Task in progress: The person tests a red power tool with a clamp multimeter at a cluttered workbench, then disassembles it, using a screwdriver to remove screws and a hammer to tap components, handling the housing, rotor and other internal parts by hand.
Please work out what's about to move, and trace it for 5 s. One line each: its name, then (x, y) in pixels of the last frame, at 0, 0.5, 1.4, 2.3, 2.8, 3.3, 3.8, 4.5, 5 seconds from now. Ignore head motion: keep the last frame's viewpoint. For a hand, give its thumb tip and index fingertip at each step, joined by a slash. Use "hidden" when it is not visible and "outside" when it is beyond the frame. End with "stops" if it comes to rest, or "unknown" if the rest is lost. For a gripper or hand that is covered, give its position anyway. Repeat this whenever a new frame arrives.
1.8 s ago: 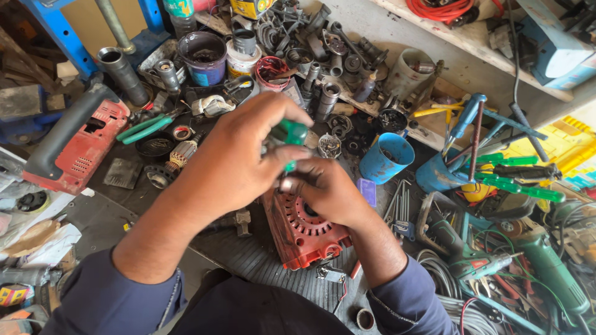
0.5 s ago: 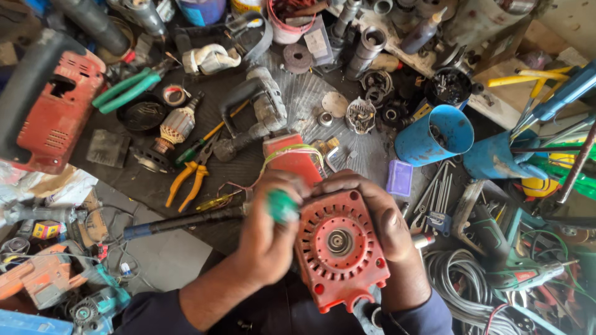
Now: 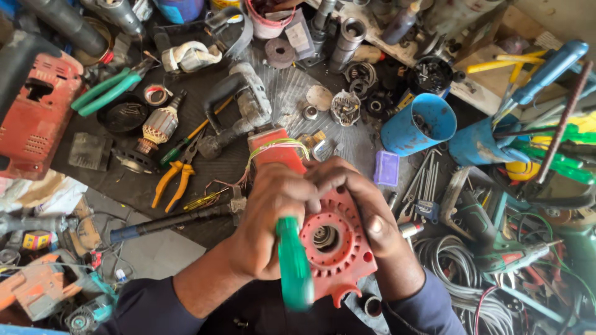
red power tool body: (284, 167) (281, 188) stops
red vented end cover: (331, 242) (374, 218) (420, 203) (419, 193) stops
green-handled screwdriver: (292, 251) (280, 139) (212, 192) (259, 239) stops
small yellow tester screwdriver: (203, 200) (203, 200) (203, 200) (203, 200) (203, 200) (203, 200) (210, 195) (201, 229) (260, 245)
left hand: (306, 224)/(298, 213) (345, 170)/(338, 155) (208, 225)/(213, 205) (235, 248)/(243, 241) (228, 249)/(239, 239) (224, 240)/(218, 239) (202, 198)/(199, 195) (192, 236)/(203, 217) (274, 260)/(277, 245)
right hand: (372, 207)/(314, 193) (392, 185)/(376, 135) (429, 181)/(440, 172) (394, 222)/(403, 204) (365, 280)/(391, 266) (313, 316)/(329, 319) (303, 318)/(323, 326) (254, 258)/(297, 220) (265, 264)/(344, 224)

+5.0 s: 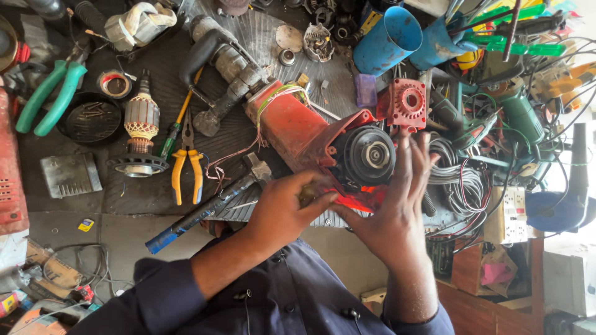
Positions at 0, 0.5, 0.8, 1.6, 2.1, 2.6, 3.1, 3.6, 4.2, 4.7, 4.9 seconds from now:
small yellow tester screwdriver: (308, 195) (319, 188) (318, 187) (307, 191) (291, 176) (303, 174) (314, 198) (321, 191) stops
left hand: (332, 200)/(326, 187) (339, 186)/(332, 187) (338, 184)/(329, 185) (333, 186)/(325, 188) (315, 174)/(305, 180) (306, 180)/(298, 158) (318, 214)/(316, 195) (315, 210)/(320, 190) (318, 209)/(323, 187) (312, 211)/(321, 196) (319, 208)/(321, 195)
right hand: (328, 205)/(406, 141) (337, 192)/(415, 137) (339, 194)/(411, 139) (336, 193)/(403, 140) (338, 197)/(404, 139) (337, 200)/(400, 139) (351, 197)/(394, 139) (336, 190)/(378, 127) (334, 189)/(379, 125) (333, 191)/(382, 126) (335, 194)/(382, 125)

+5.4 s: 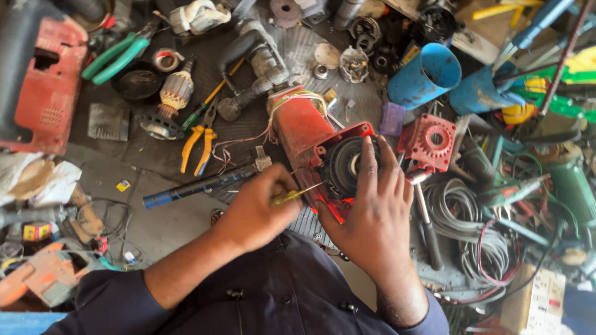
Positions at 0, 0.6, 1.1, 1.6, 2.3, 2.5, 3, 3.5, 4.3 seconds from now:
small yellow tester screwdriver: (288, 196) (301, 189) (311, 188) (309, 189) (292, 198) (289, 200) (304, 193) (311, 188) (290, 194)
left hand: (299, 200)/(291, 195) (302, 186)/(299, 193) (299, 205)/(306, 184) (296, 206)/(302, 185) (303, 202)/(295, 196) (296, 209)/(292, 191) (289, 210)/(299, 189) (299, 202)/(307, 185) (307, 199)/(285, 191)
right hand: (319, 205)/(372, 139) (343, 211)/(365, 140) (341, 209)/(362, 139) (341, 210)/(363, 138) (337, 208)/(376, 143) (340, 272)/(352, 242) (319, 228)/(298, 191) (347, 217)/(370, 140) (342, 216)/(351, 141)

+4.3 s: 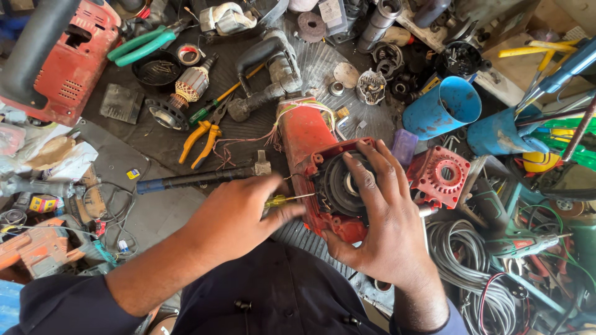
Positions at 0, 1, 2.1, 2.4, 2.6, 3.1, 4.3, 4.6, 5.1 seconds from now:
small yellow tester screwdriver: (278, 200) (286, 200) (276, 204) (263, 242) (277, 264) (263, 247) (241, 203) (229, 178) (420, 154)
left hand: (295, 208)/(275, 197) (293, 212)/(285, 190) (298, 200)/(295, 192) (293, 239)/(294, 234) (311, 274)/(309, 264) (295, 251)/(297, 229) (264, 203)/(266, 196) (250, 183)/(255, 175) (421, 154)/(426, 136)
right hand: (330, 233)/(349, 153) (328, 233)/(349, 153) (321, 233)/(354, 157) (322, 259)/(341, 248) (322, 276)/(334, 274) (402, 192)/(411, 184) (344, 82)/(349, 76) (365, 80)/(364, 72) (455, 166)/(424, 145)

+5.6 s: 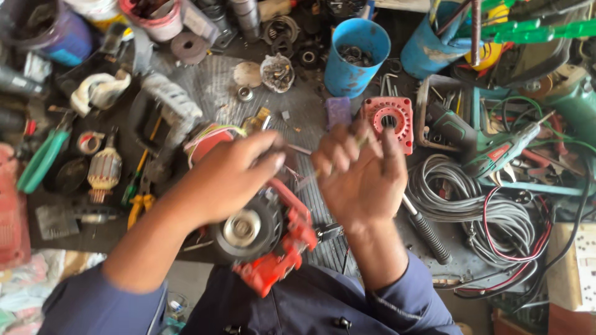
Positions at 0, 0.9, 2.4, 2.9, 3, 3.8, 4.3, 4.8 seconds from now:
red power tool body: (244, 207) (236, 168) (233, 169) (240, 173) (235, 172) (224, 181) (226, 162) (228, 168)
green-handled screwdriver: (231, 238) (231, 238) (231, 238) (231, 238) (231, 238) (143, 128) (302, 150) (342, 119)
small yellow tester screwdriver: (343, 154) (316, 171) (312, 153) (311, 158) stops
left hand: (283, 164)/(281, 161) (268, 197)/(262, 203) (249, 192)/(263, 179) (195, 178)/(197, 169) (201, 211)/(195, 201) (159, 186)/(139, 153) (259, 184)/(278, 154) (262, 203)/(259, 196)
right hand: (383, 133)/(363, 130) (332, 148)/(311, 154) (318, 155)/(325, 131) (337, 244)/(323, 184) (333, 248)/(316, 184) (323, 261)/(290, 220) (320, 189)/(305, 147) (371, 110)/(349, 90)

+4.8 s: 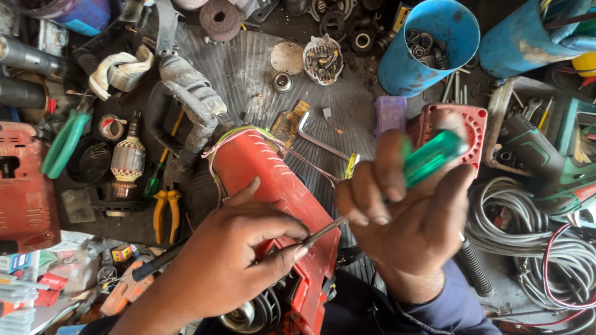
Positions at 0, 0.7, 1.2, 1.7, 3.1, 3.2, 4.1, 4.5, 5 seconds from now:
green-handled screwdriver: (419, 167) (385, 190) (386, 199) (353, 218) (351, 217) (346, 217) (359, 205) (368, 218) (372, 213)
left hand: (302, 251)/(298, 237) (298, 259)/(297, 249) (300, 261)/(299, 253) (305, 255)/(302, 249) (306, 263)/(293, 247) (306, 257)/(298, 244) (321, 263)/(323, 256) (319, 278)/(315, 262) (314, 268)/(317, 268)
right hand: (469, 172)/(441, 139) (427, 194)/(403, 170) (421, 206)/(408, 169) (433, 179)/(411, 186) (415, 147)/(398, 183) (404, 135)/(398, 189) (372, 224)/(357, 196) (343, 267)/(328, 231) (332, 259)/(320, 248)

